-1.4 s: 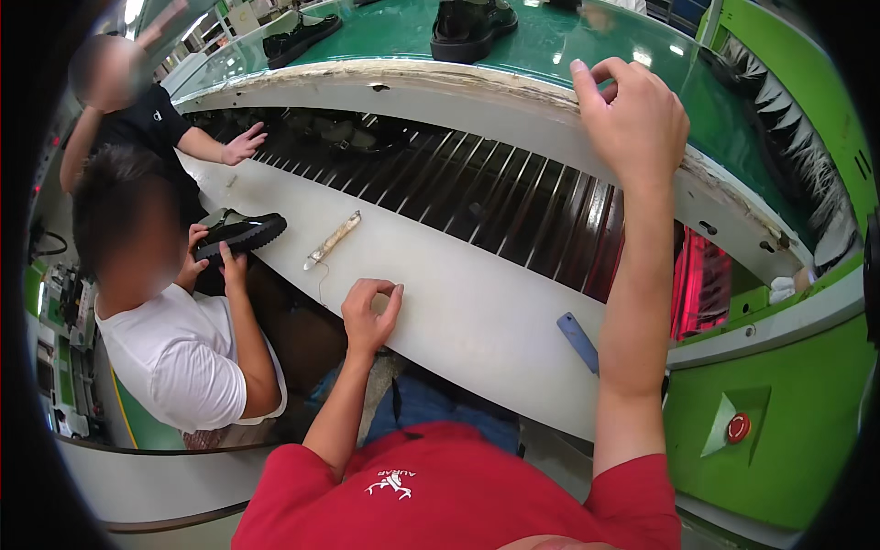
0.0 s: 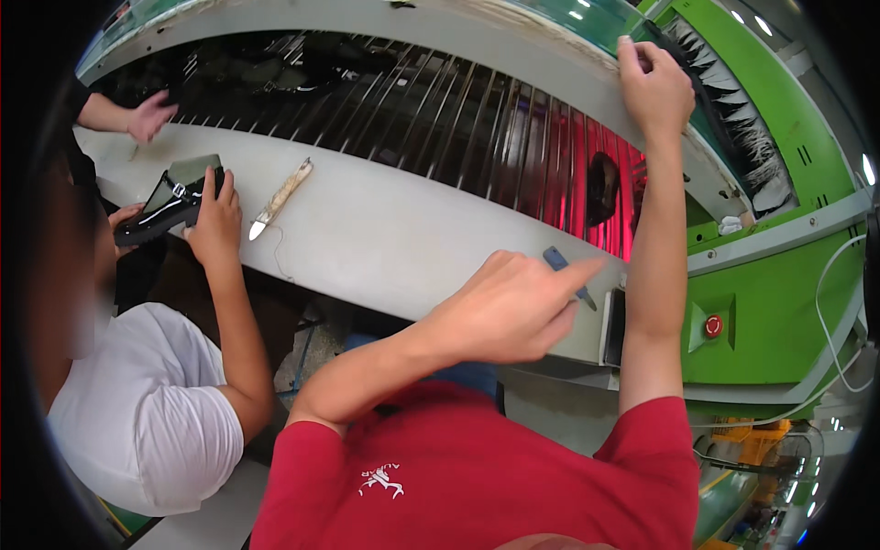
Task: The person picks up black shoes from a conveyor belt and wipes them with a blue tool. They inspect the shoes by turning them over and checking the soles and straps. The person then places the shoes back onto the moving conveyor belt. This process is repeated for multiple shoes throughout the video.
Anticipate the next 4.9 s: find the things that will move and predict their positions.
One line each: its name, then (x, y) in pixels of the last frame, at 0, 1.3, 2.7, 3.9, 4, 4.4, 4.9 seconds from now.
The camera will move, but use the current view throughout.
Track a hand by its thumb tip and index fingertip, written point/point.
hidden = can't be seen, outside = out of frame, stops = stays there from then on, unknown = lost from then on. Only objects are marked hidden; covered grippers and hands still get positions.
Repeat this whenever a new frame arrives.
left hand: (559, 302)/(599, 254) (463, 274)/(465, 256) (460, 237)/(455, 231) (476, 273)/(474, 251) (475, 270)/(477, 250) (465, 274)/(468, 254) (467, 273)/(471, 249)
right hand: (621, 39)/(627, 50) (622, 37)/(621, 54) outside (735, 89)/(716, 84) (719, 82)/(697, 76) unknown

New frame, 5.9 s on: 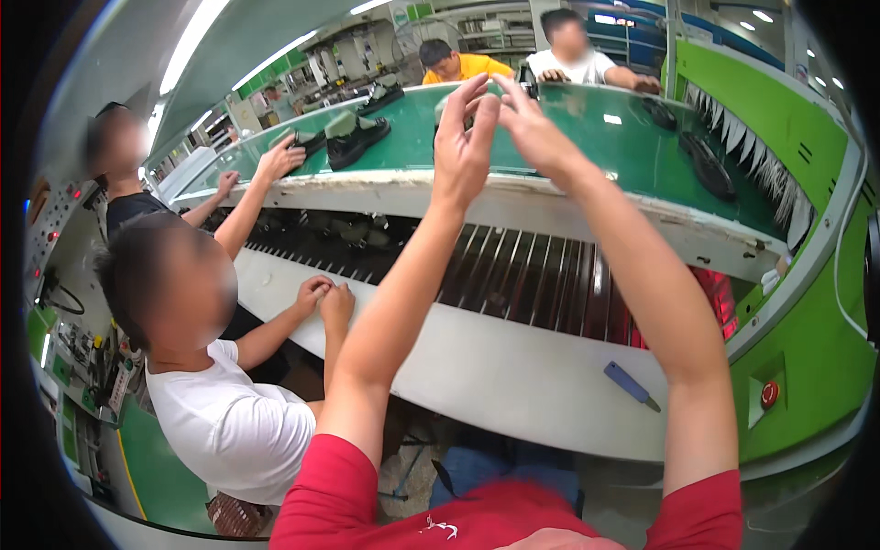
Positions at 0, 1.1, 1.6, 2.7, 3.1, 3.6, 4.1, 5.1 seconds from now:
black rubber shoe sole: (707, 165) (707, 165) (707, 165) (707, 165) (707, 165) (707, 165) (648, 147) (530, 397)
left hand: (492, 102)/(484, 80) (349, 46)/(331, 41) (592, 285)/(596, 258) (575, 352)/(567, 335) (576, 352)/(567, 338) (577, 350)/(567, 338) (552, 310)/(554, 307) (531, 423)/(533, 401)
right hand: (489, 99)/(499, 77) (619, 94)/(641, 74) (611, 110)/(621, 74) (683, 160)/(693, 150) (763, 191)/(788, 193) (754, 176)/(769, 183) (711, 183)/(710, 174) (649, 297)/(651, 286)

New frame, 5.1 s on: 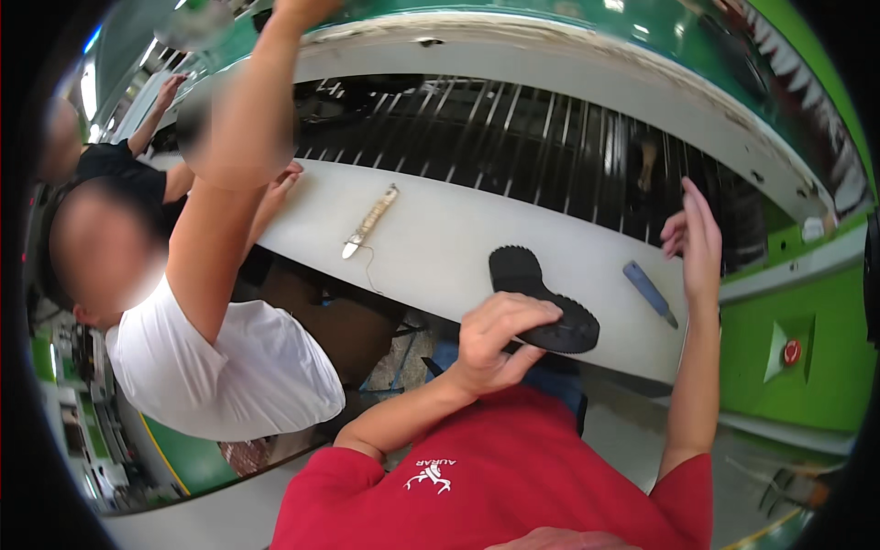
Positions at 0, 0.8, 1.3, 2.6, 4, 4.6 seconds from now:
black rubber shoe sole: (540, 298) (533, 271) (529, 273) (525, 312) (560, 257) (559, 266)
glossy black shoe upper on green last: hidden hidden hidden hidden (684, 180) (672, 217)
left hand: (545, 336)/(550, 313) (515, 216)/(506, 219) (527, 229)/(518, 224) (505, 343)/(507, 325) (553, 215)/(554, 187) (551, 240)/(548, 204)

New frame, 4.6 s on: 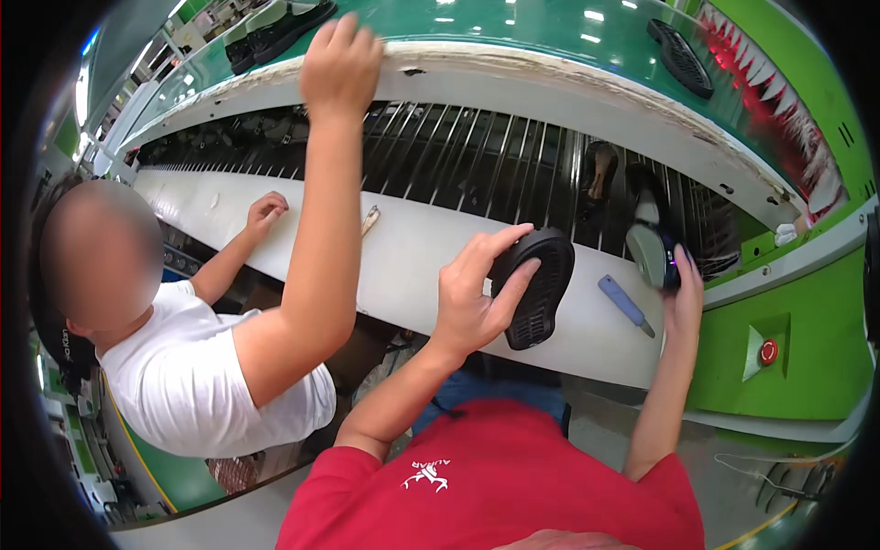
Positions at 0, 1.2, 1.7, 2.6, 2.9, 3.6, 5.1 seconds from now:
black rubber shoe sole: (536, 286) (540, 277) (565, 264) (565, 265) (566, 266) (547, 247) (564, 270)
glossy black shoe upper on green last: (650, 231) (558, 335) (540, 343) (553, 342) (552, 342) (588, 295) (610, 287)
left hand: (529, 262)/(525, 228) (551, 255)/(540, 213) (582, 313)/(563, 230) (574, 307)/(556, 238) (576, 310)/(558, 236) (582, 285)/(558, 200) (554, 269)/(556, 246)
right hand: (683, 249)/(672, 240) (535, 417)/(584, 336) (527, 425)/(569, 342) (525, 421)/(567, 337) (527, 419)/(569, 337) (574, 376)/(603, 294) (595, 372)/(623, 283)

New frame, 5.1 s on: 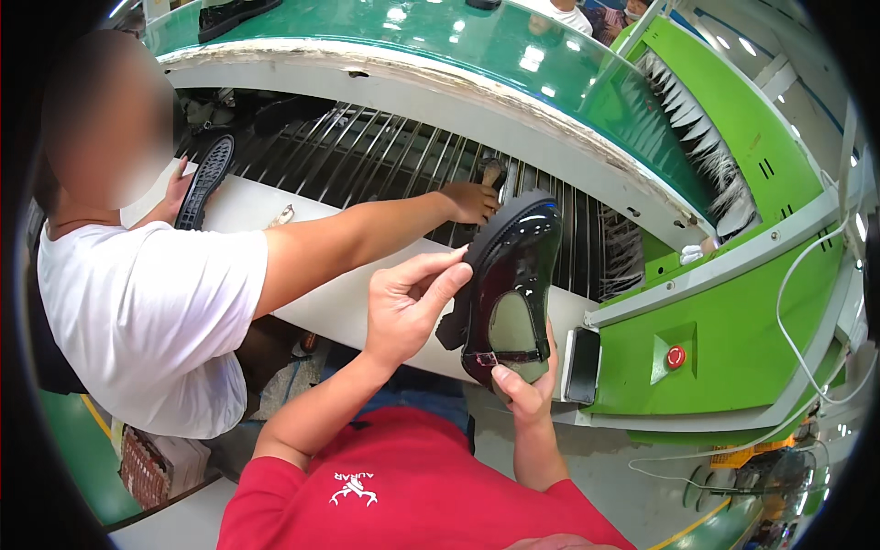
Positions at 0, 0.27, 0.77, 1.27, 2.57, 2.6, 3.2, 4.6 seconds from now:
black rubber shoe sole: (470, 275) (473, 274) (466, 267) (459, 249) (399, 287) (397, 286) (377, 304) (399, 330)
glossy black shoe upper on green last: (514, 291) (517, 295) (509, 298) (495, 299) (393, 355) (391, 354) (369, 361) (378, 373)
left hand: (461, 272)/(464, 251) (461, 276)/(466, 254) (454, 268)/(461, 248) (432, 267)/(439, 245) (376, 303)/(372, 274) (375, 306)/(371, 277) (323, 288)/(351, 276) (307, 284)/(366, 288)
right hand: (501, 372)/(526, 291) (499, 374)/(534, 294) (495, 379)/(531, 292) (480, 373)/(523, 297) (413, 335)/(428, 280) (410, 337)/(422, 283) (383, 331)/(386, 294) (410, 324)/(403, 307)

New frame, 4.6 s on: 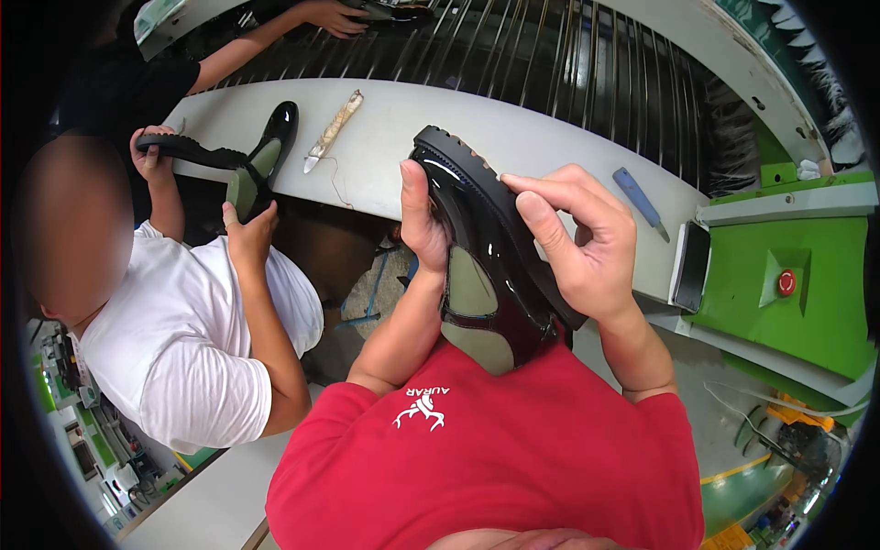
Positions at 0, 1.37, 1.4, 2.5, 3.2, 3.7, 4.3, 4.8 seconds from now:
black rubber shoe sole: (506, 213) (494, 175) (494, 176) (543, 203) (561, 115) (572, 128) (592, 142) (620, 159)
glossy black shoe upper on green last: (481, 268) (538, 157) (541, 154) (557, 135) (492, 100) (515, 109) (517, 144) (581, 153)
left hand: (384, 167)/(460, 164) (529, 73)/(520, 39) (528, 71)/(518, 39) (588, 187)/(561, 40) (516, 68)/(491, 53) (539, 110)/(520, 66) (529, 197)/(518, 107) (580, 201)/(539, 128)
right hand: (521, 205)/(512, 183) (564, 246)/(612, 190) (567, 245)/(613, 187) (560, 143)/(554, 88) (627, 70)/(570, 50) (628, 76)/(559, 37) (631, 110)/(586, 89) (644, 131)/(583, 94)

